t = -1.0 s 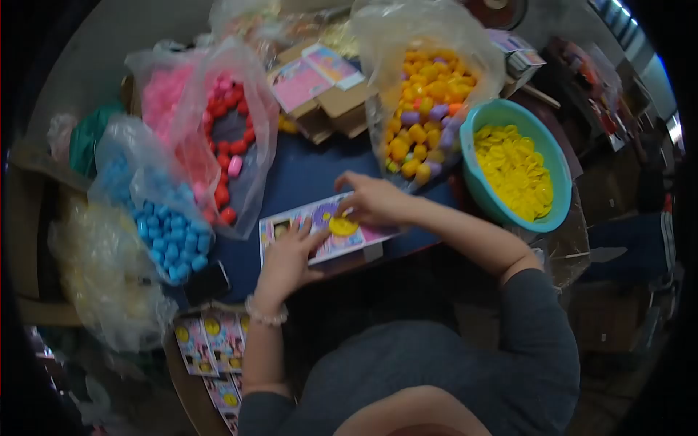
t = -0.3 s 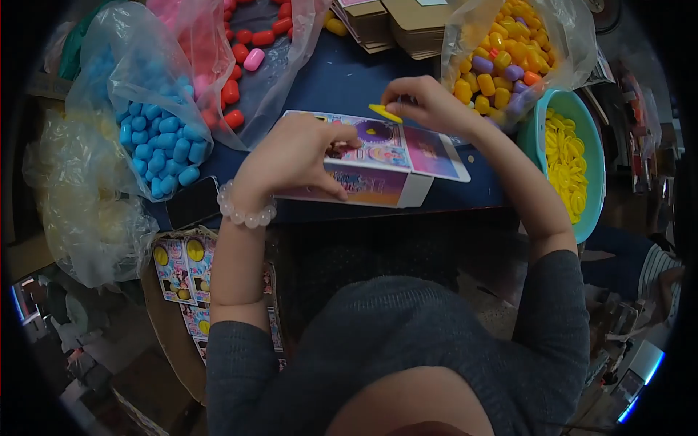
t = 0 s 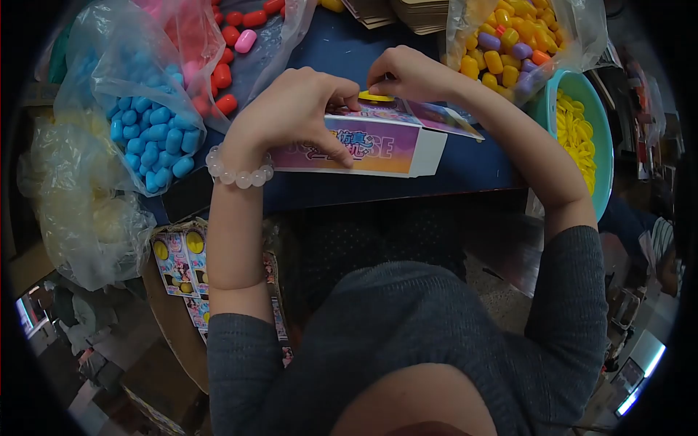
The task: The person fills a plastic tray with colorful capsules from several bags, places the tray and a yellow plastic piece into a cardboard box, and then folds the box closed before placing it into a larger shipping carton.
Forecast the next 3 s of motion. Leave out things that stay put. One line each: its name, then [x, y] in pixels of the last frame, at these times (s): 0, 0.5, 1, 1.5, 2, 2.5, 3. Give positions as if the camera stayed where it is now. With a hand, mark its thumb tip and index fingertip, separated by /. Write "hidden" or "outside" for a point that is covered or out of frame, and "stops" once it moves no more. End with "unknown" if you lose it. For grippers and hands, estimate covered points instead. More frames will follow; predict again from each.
colorful printed cardboard toy box: [354, 137] [360, 149] [367, 190] [367, 185] [410, 178] [380, 149] [379, 145]
yellow plastic disc: [375, 97] [373, 110] [383, 166] [378, 155] [401, 132] hidden hidden
left hand: [348, 160]/[343, 110] [358, 183]/[356, 136] [380, 164]/[375, 132] [386, 187]/[374, 134] [339, 232]/[384, 127] [365, 189]/[358, 120] [380, 200]/[348, 142]
right hand: [373, 91]/[373, 90] [380, 110]/[378, 105] [394, 174]/[389, 161] [384, 161]/[386, 137] [501, 127]/[454, 103] [425, 98]/[394, 79] [422, 156]/[386, 139]

